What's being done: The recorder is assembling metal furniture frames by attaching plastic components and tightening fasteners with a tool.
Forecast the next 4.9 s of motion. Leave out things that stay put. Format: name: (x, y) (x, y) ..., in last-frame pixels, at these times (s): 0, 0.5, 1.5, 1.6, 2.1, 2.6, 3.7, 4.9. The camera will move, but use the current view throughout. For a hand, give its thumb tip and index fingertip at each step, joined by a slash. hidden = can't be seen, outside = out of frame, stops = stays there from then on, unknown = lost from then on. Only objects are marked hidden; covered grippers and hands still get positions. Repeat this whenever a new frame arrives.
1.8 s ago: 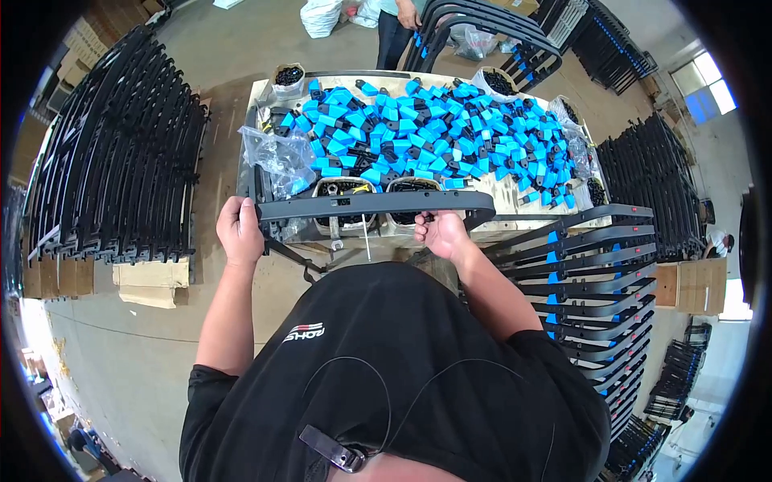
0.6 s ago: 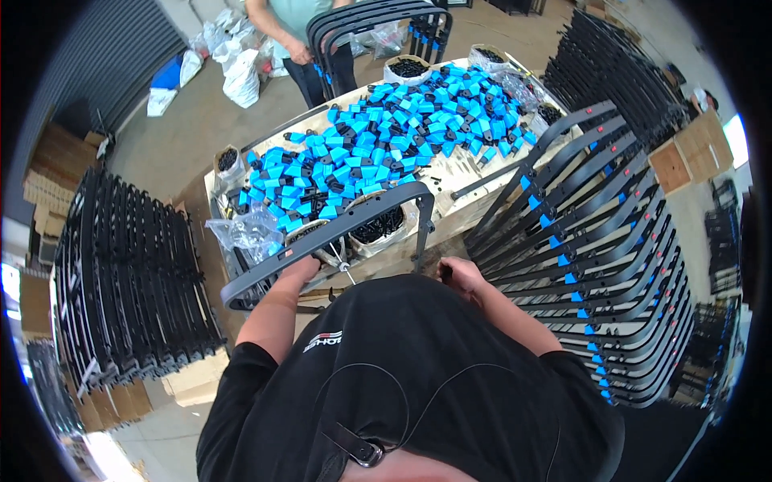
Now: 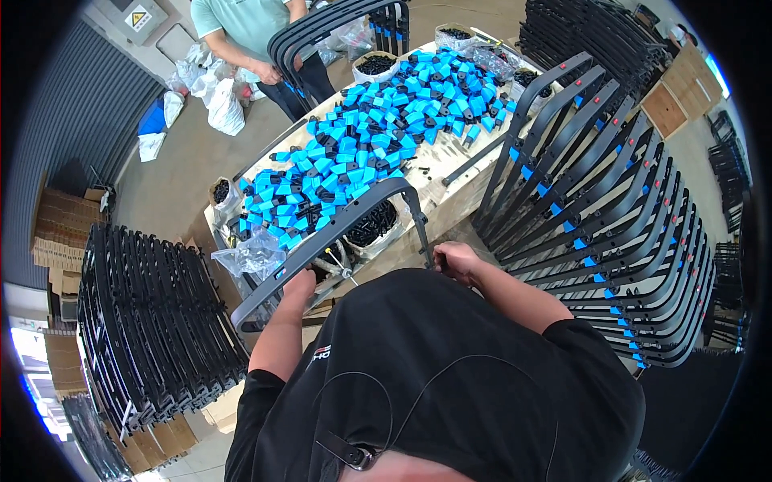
black U-shaped metal frame: (320, 239) (320, 239) (337, 259) (337, 262) (339, 264) (340, 264) (323, 246) (323, 246)
blue and black plastic cap: hidden hidden hidden hidden hidden hidden (444, 232) (319, 294)
handful of black bolts and nuts: (439, 257) (407, 247) hidden hidden hidden hidden hidden (460, 271)
left hand: (309, 272)/(307, 267) (375, 256)/(370, 246) (299, 229)/(297, 234) (298, 228)/(296, 233) (298, 228)/(297, 233) (298, 229)/(297, 233) (394, 267)/(392, 238) (330, 295)/(327, 290)
right hand: (434, 249)/(436, 255) (401, 232)/(400, 243) (391, 169)/(394, 146) (391, 169)/(397, 151) (384, 154)/(392, 141) (388, 157)/(392, 146) (434, 210)/(426, 225) (455, 257)/(450, 263)

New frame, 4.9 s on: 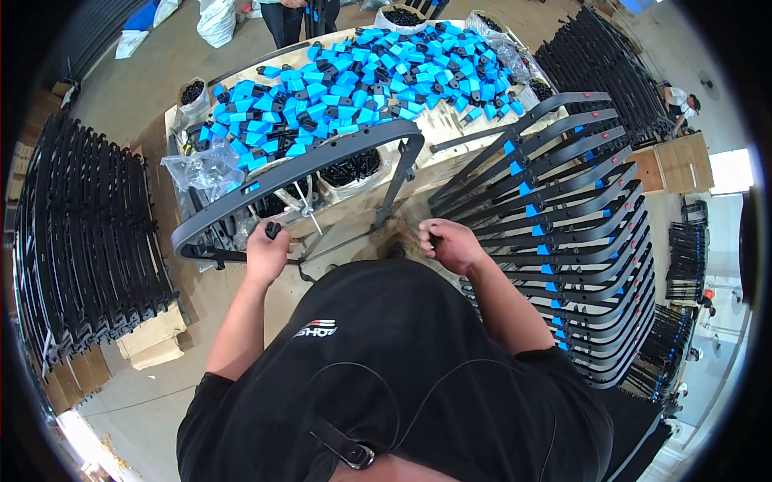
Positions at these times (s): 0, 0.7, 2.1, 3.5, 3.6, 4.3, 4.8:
blue and black plastic cap: (273, 230) (390, 216) (397, 204) (404, 183) (404, 183) (394, 190) (393, 184)
handful of black bolts and nuts: (433, 241) (422, 192) (422, 188) (421, 199) (418, 200) hidden hidden
left hand: (284, 233)/(281, 227) (404, 207)/(402, 201) (406, 195)/(406, 191) (426, 206)/(420, 195) (424, 204)/(417, 194) (385, 185)/(389, 188) (388, 183)/(392, 186)
right hand: (432, 226)/(424, 229) (420, 184)/(412, 189) (414, 174)/(407, 177) (420, 164)/(405, 194) (416, 165)/(401, 191) (405, 184)/(409, 183) (408, 182)/(412, 179)

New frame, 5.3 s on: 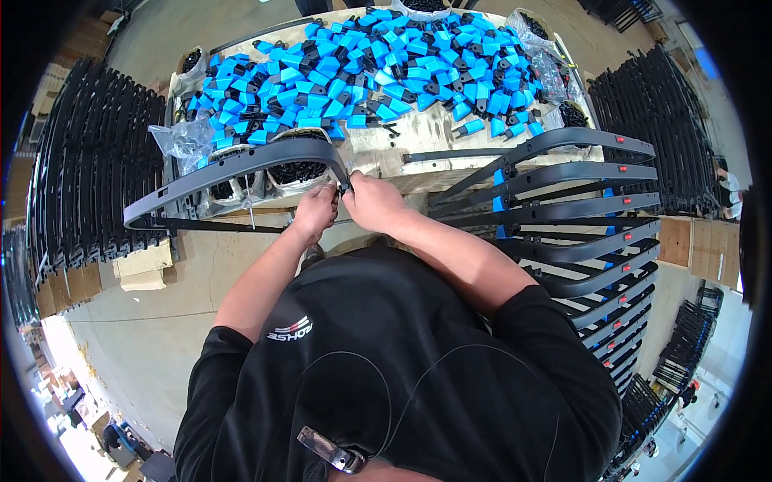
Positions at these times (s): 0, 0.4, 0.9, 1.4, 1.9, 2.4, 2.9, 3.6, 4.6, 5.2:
blue and black plastic cap: hidden hidden hidden hidden hidden hidden hidden (220, 237) (211, 257) (211, 236)
left hand: (333, 181)/(334, 198) (334, 185)/(336, 197) (337, 198)/(334, 196) (334, 189)/(335, 195) (337, 194)/(339, 197) (333, 187)/(336, 193) (221, 190)/(212, 191) (193, 254)/(191, 251) (183, 266)/(184, 263) (175, 234)/(180, 233)
right hand: (349, 195)/(359, 188) (349, 195)/(358, 189) (349, 195)/(358, 190) (350, 196)/(359, 189) (350, 196)/(359, 188) (350, 195)/(359, 189) (375, 216)/(377, 225) (201, 260)/(204, 234) (182, 257)/(175, 258) (184, 252)/(200, 241)

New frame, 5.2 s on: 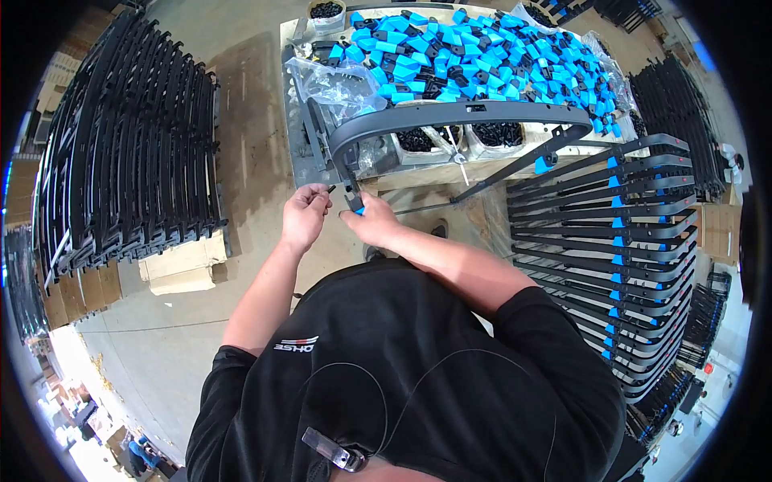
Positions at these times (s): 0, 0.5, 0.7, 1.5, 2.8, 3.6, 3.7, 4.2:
blue and black plastic cap: (356, 204) (352, 201) (351, 196) (351, 195) (351, 186) (352, 193) stops
left hand: (324, 195)/(329, 194) (330, 187)/(334, 192) (327, 185)/(334, 189) (342, 206)/(337, 189) (357, 205)/(352, 199) (302, 252)/(304, 256) (303, 294)/(304, 299) (321, 271)/(319, 273)
right hand: (343, 217)/(357, 205) (349, 215)/(356, 196) (348, 211)/(355, 192) (348, 205)/(349, 199) (365, 194)/(358, 194) (448, 230)/(445, 233) (456, 254)/(455, 258) (443, 221)/(445, 217)

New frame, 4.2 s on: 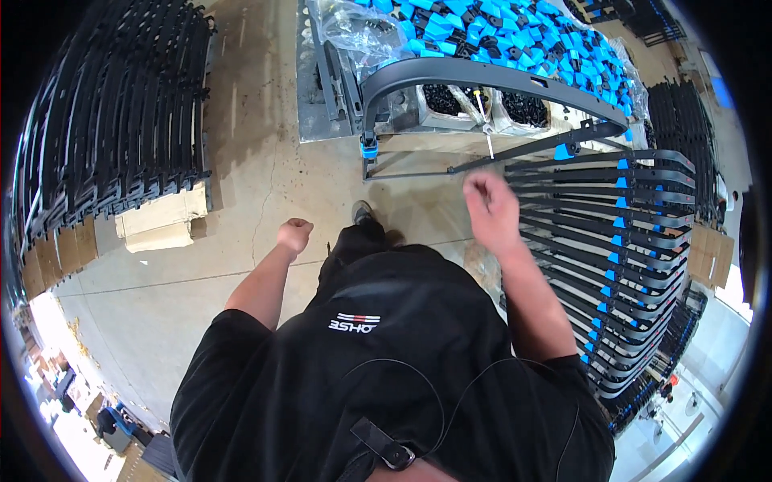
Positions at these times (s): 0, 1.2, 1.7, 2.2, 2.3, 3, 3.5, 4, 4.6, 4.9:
black U-shaped metal frame: (489, 75) (615, 124) (619, 126) (623, 128) (635, 134) (485, 94) (494, 76) stops
left hand: (308, 233)/(305, 235) (253, 184)/(251, 186) (274, 167)/(269, 167) (281, 212)/(280, 217) (285, 214)/(284, 219) (286, 184)/(281, 190) (371, 179)/(364, 168) (364, 166)/(360, 155) (358, 144)/(344, 151) (358, 145)/(345, 153)
right hand: (466, 190)/(468, 186) (619, 98)/(630, 97) (534, 54)/(558, 75) (654, 121)/(665, 131) (645, 114)/(653, 130) (483, 39)/(516, 26) (379, 160)/(369, 168) (379, 158)/(373, 163) (374, 143)/(368, 141) (373, 145)/(368, 143)

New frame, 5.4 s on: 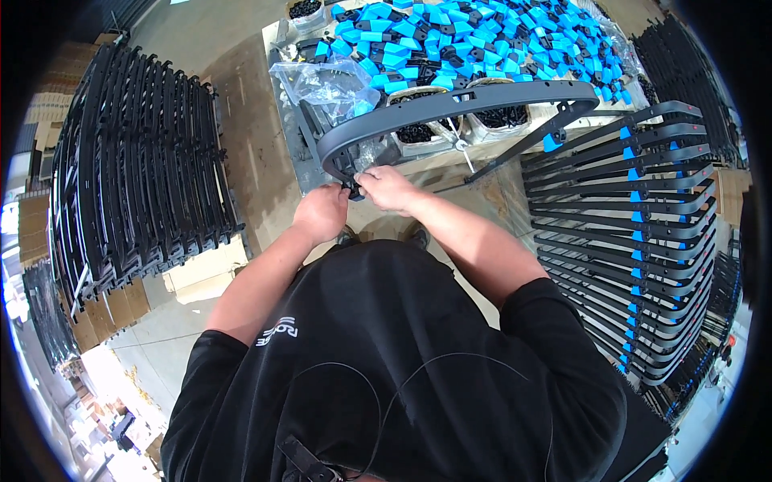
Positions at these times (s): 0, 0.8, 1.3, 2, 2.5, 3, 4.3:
metal ratchet wrench: (445, 133) (445, 133) (445, 133) (430, 117) (417, 182) (430, 189) (384, 192)
yellow-handled T wrench: (458, 140) (458, 140) (458, 140) (429, 163) (404, 184) (341, 218) (331, 222)
left hand: (345, 192)/(338, 199) (343, 192)/(336, 200) (340, 193)/(334, 198) (344, 187)/(338, 191) (385, 201)/(378, 186) (329, 218)/(331, 215) (333, 188)/(330, 186)
right hand: (354, 180)/(361, 196) (355, 172)/(358, 185) (351, 177)/(355, 183) (435, 133)/(448, 111) (420, 190)/(422, 199) (423, 201)/(419, 196) (387, 205)/(390, 195)

